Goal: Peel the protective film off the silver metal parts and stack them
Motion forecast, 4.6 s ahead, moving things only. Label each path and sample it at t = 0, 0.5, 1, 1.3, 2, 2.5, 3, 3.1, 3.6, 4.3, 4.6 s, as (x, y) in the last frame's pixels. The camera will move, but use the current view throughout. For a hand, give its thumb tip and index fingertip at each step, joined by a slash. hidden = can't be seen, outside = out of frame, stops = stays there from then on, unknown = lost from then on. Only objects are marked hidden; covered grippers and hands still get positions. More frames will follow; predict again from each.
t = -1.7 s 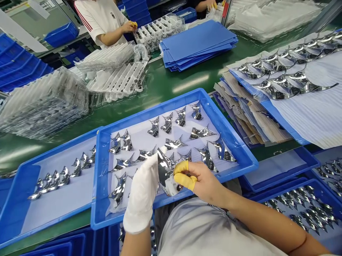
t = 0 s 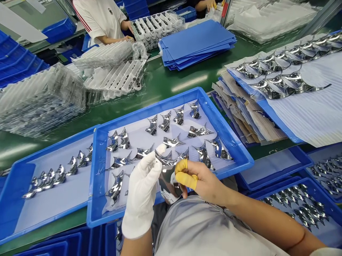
silver pointed metal part: (168, 178) (171, 177) (172, 180) (166, 175) (164, 182) (169, 176) (172, 175) (168, 175) (172, 171) (174, 169) (176, 165)
left hand: (158, 161)/(158, 147) (169, 163)/(163, 145) unknown
right hand: (174, 176)/(178, 182) (175, 168)/(179, 173) (172, 166)/(176, 174) (172, 167)/(176, 174) (164, 186)/(171, 185) (176, 178)/(177, 182) (179, 178)/(177, 180) (179, 179)/(176, 181) (178, 173)/(180, 176) (179, 169)/(181, 176) (180, 168)/(177, 174)

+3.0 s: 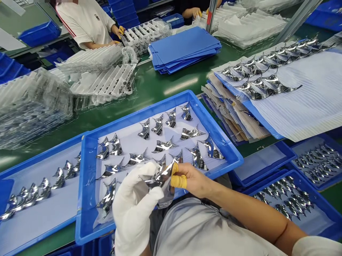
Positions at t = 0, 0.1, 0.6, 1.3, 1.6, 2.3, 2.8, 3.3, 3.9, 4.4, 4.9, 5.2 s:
silver pointed metal part: (162, 179) (158, 180) (163, 176) (164, 173) (166, 169) (165, 172) (158, 170) (165, 165) (158, 156) (142, 164) (145, 179) (145, 187)
small white stick tool: hidden hidden hidden hidden hidden hidden hidden hidden hidden hidden (156, 173) (151, 182)
left hand: (154, 185)/(142, 169) (150, 179)/(142, 163) (156, 183)/(146, 166) (155, 168)/(149, 157) (170, 182)/(156, 169) (168, 183)/(154, 170) (152, 172)/(146, 160) (161, 160)/(162, 159) (155, 153)/(160, 152) (137, 158)/(144, 156) (137, 173)/(148, 174) (137, 178)/(141, 170)
right hand: (170, 182)/(169, 184) (170, 183)/(169, 185) (170, 176)/(172, 179) (170, 173)/(173, 179) (171, 172)/(169, 177) (174, 171)/(174, 179) (173, 175)/(170, 180) (183, 174)/(177, 167) (201, 109)/(203, 105) unknown

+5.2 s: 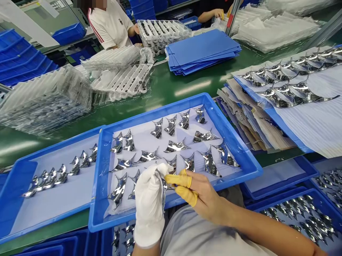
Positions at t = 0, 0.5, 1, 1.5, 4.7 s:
silver pointed metal part: (161, 186) (165, 189) (166, 191) (168, 190) (173, 181)
left hand: (155, 176)/(158, 169) (158, 176)/(160, 169) (159, 177)/(163, 171) (160, 176)/(162, 170) (166, 159)/(173, 164)

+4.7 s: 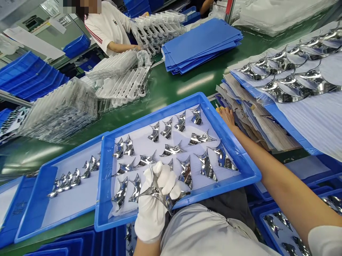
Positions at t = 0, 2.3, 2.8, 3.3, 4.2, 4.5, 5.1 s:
silver pointed metal part: (157, 191) (164, 206) (161, 201) (161, 204) (159, 191) (161, 196) (161, 194)
left hand: (151, 168)/(158, 172) (159, 167)/(160, 169) (153, 172)/(159, 158) (161, 170)/(172, 169) (154, 182)/(154, 167) (155, 170)/(159, 160) (159, 168)/(162, 163)

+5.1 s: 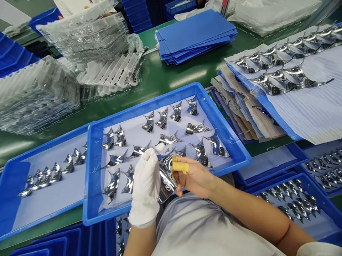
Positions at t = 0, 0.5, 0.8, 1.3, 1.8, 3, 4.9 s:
silver pointed metal part: (166, 175) (123, 133) (130, 131) stops
silver pointed metal part: (149, 122) (149, 122) (149, 122) (151, 121) (163, 170) (162, 183) (161, 185)
left hand: (159, 153)/(162, 148) (124, 121)/(123, 127) (130, 120)/(125, 123) (155, 114)/(151, 113) (150, 154)/(153, 148) (154, 159)/(157, 146) (158, 158)/(177, 155)
right hand: (169, 167)/(174, 172) (175, 163)/(171, 160) (176, 163)/(172, 160) (176, 163)/(172, 163) (167, 165)/(166, 172) (166, 178)/(173, 181) (163, 185)/(169, 185)

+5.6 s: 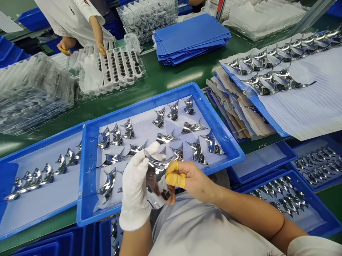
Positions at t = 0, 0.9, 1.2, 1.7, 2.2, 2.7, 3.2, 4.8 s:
silver pointed metal part: (159, 178) (160, 180) (158, 176) (134, 128) (136, 126) (139, 123) stops
silver pointed metal part: (159, 117) (159, 117) (159, 117) (159, 117) (160, 116) (163, 141) (162, 166) (163, 169)
right hand: (165, 179)/(169, 183) (168, 170)/(170, 177) (166, 166)/(168, 172) (170, 163)/(165, 160) (171, 163)/(166, 164) (179, 148)/(173, 145) (169, 169)/(171, 174) (168, 163)/(173, 170)

